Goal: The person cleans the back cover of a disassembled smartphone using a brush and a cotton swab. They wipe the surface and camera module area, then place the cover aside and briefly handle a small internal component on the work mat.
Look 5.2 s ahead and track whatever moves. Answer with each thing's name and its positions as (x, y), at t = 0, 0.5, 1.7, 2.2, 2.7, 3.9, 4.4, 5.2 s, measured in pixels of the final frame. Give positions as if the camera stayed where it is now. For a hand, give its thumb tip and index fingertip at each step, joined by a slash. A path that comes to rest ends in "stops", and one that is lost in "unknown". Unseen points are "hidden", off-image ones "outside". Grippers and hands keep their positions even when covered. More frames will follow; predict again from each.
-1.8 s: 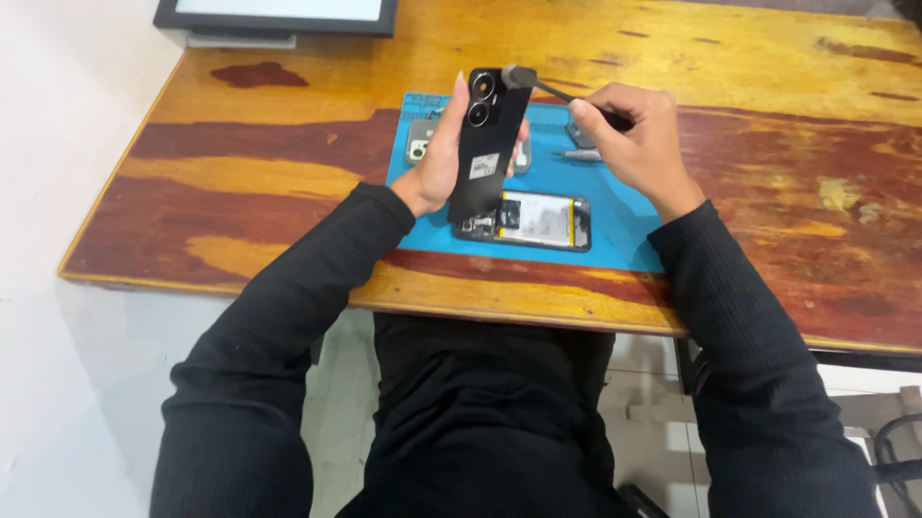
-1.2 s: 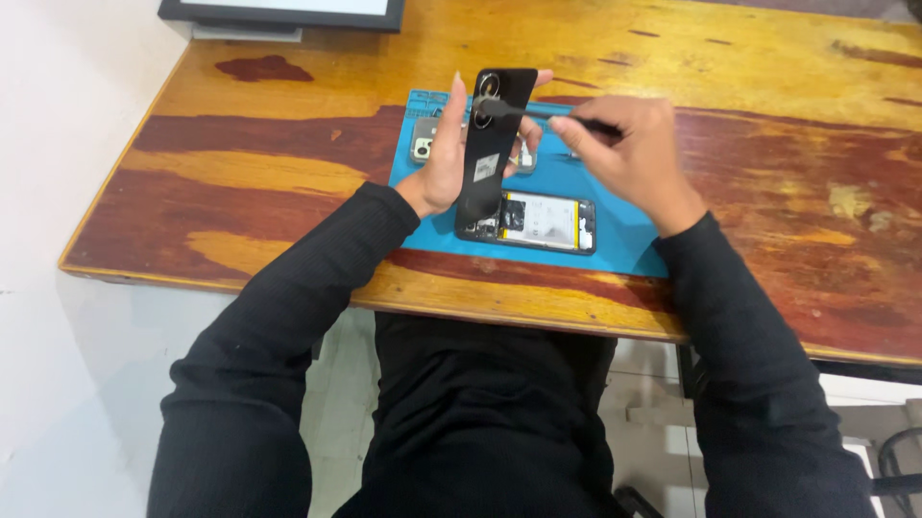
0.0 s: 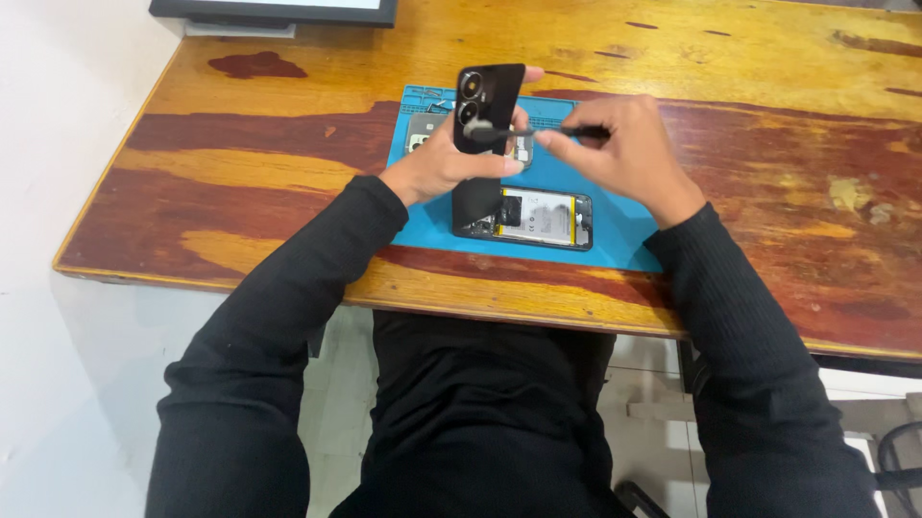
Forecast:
black phone back cover: (483, 147) (483, 146) (479, 134) (480, 132) (478, 129) stops
black cleaning brush: (536, 132) (536, 147) (525, 170) (524, 181) (631, 106) (587, 187) stops
thin metal spudger: hidden hidden hidden hidden (644, 155) (650, 128) (622, 84) (575, 82)
left hand: (514, 172)/(532, 75) (471, 88)/(529, 69) (485, 93)/(523, 78) (495, 100)/(527, 83) (453, 65)/(520, 80) (445, 58)/(517, 87) stops
right hand: (546, 139)/(566, 142) (547, 155)/(573, 162) (535, 177)/(556, 178) (538, 188)/(564, 179) (647, 114)/(662, 115) (650, 145)/(664, 135) (634, 100)/(615, 102) (656, 102)/(581, 80)

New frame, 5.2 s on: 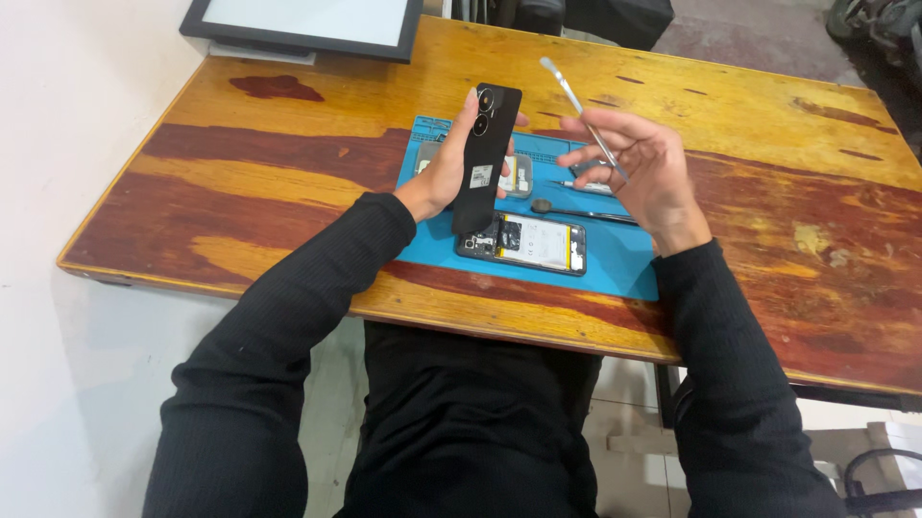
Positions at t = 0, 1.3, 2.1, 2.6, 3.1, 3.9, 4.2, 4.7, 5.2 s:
thin metal spudger: (585, 119) (570, 159) (530, 181) (536, 173) (533, 176) (543, 168) (539, 171) (534, 177) (544, 166)
right hand: (658, 142)/(589, 118) (577, 154)/(563, 154) (543, 173)/(544, 166) (547, 167)/(550, 160) (542, 171)/(544, 166) (551, 163)/(551, 157) (548, 168)/(548, 162) (542, 179)/(541, 173) (555, 162)/(555, 156)

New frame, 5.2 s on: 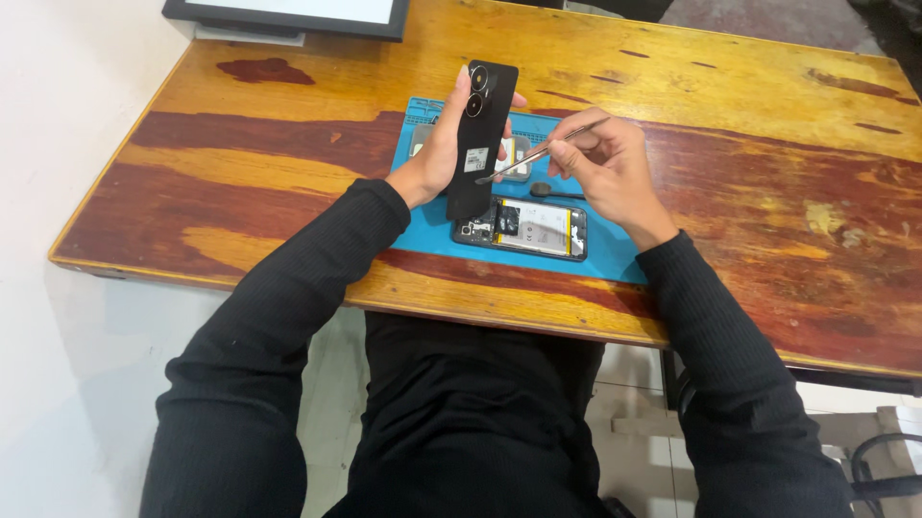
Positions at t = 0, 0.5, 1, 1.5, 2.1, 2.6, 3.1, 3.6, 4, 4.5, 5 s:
thin metal spudger: (542, 151) (538, 155) (526, 164) (520, 165) (520, 167) (519, 165) (521, 158) (517, 159) (519, 153) (522, 153) (517, 163)
right hand: (553, 146)/(553, 140) (547, 151)/(547, 143) (537, 160)/(534, 151) (531, 162)/(528, 154) (524, 170)/(520, 164) (524, 165)/(521, 157) (526, 157)/(524, 153) (521, 162)/(517, 156) (525, 151)/(523, 144) (530, 152)/(529, 144) (525, 159)/(524, 153)

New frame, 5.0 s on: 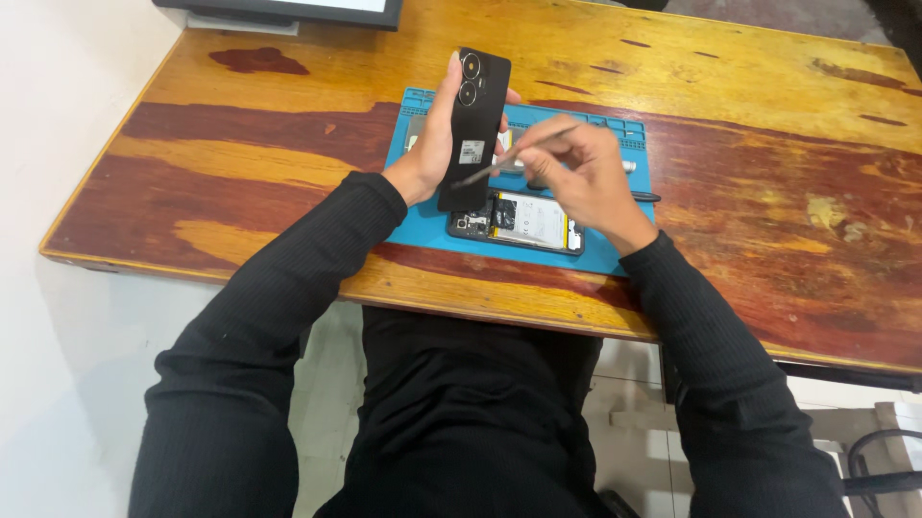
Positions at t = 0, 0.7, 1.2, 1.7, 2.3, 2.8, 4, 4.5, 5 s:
thin metal spudger: (514, 157) (522, 156) (520, 157) (533, 164) (522, 174) (519, 175) (525, 168) (518, 164) (512, 174)
left hand: (450, 58)/(513, 100) (468, 71)/(526, 105) (467, 68)/(525, 104) stops
right hand: (522, 153)/(522, 147) (530, 157)/(528, 150) (528, 156)/(527, 149) (539, 159)/(538, 155) (530, 171)/(527, 170) (524, 173)/(524, 172) (534, 164)/(531, 160) (526, 161)/(523, 158) (515, 173)/(518, 173)

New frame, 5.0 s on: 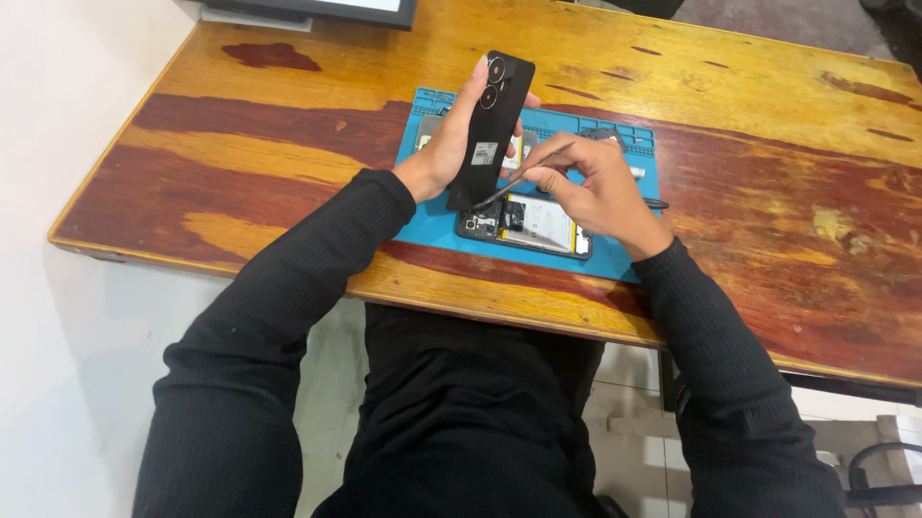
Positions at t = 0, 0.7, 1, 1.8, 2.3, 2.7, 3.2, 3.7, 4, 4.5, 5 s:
black phone back cover: (490, 132) (489, 133) (488, 134) (488, 132) (488, 132) (487, 132) (486, 130) (486, 130) (487, 130) (494, 138) (506, 150)
thin metal spudger: (524, 174) (524, 174) (529, 167) (523, 176) (516, 179) (517, 178) (517, 177) (518, 180) (549, 155) (589, 123) (535, 203)
left hand: (478, 65)/(537, 104) (475, 67)/(534, 107) (475, 67)/(534, 107) (472, 64)/(536, 105) (474, 67)/(535, 107) (473, 65)/(534, 105) (472, 64)/(533, 105) (472, 64)/(532, 107) (469, 61)/(532, 104) (453, 61)/(542, 107) (489, 89)/(556, 114)
right hand: (527, 173)/(531, 173) (532, 170)/(532, 164) (535, 165)/(533, 159) (523, 175)/(528, 175) (520, 178)/(518, 175) (516, 182)/(515, 175) (515, 180)/(513, 176) (509, 189)/(505, 185) (547, 147)/(548, 145) (580, 121)/(561, 110) (516, 215)/(508, 207)

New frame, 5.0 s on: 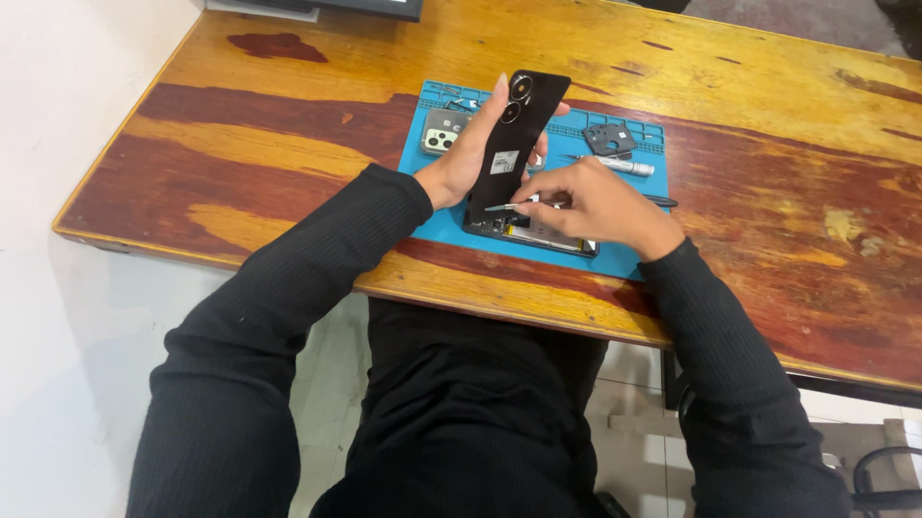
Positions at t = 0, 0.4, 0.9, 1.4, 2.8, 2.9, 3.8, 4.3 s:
thin metal spudger: (542, 200) (547, 205) (546, 202) (546, 203) (612, 113) (614, 109) (602, 116) (621, 104)
left hand: (496, 84)/(564, 110) (517, 86)/(567, 113) (512, 84)/(562, 113) (508, 81)/(560, 113) (492, 73)/(557, 109) stops
right hand: (523, 212)/(514, 204) (521, 220)/(544, 223) (518, 219)/(531, 220) (516, 220)/(533, 224) (623, 113)/(611, 108) (626, 110)/(613, 105) (616, 113)/(606, 111) (633, 103)/(623, 99)

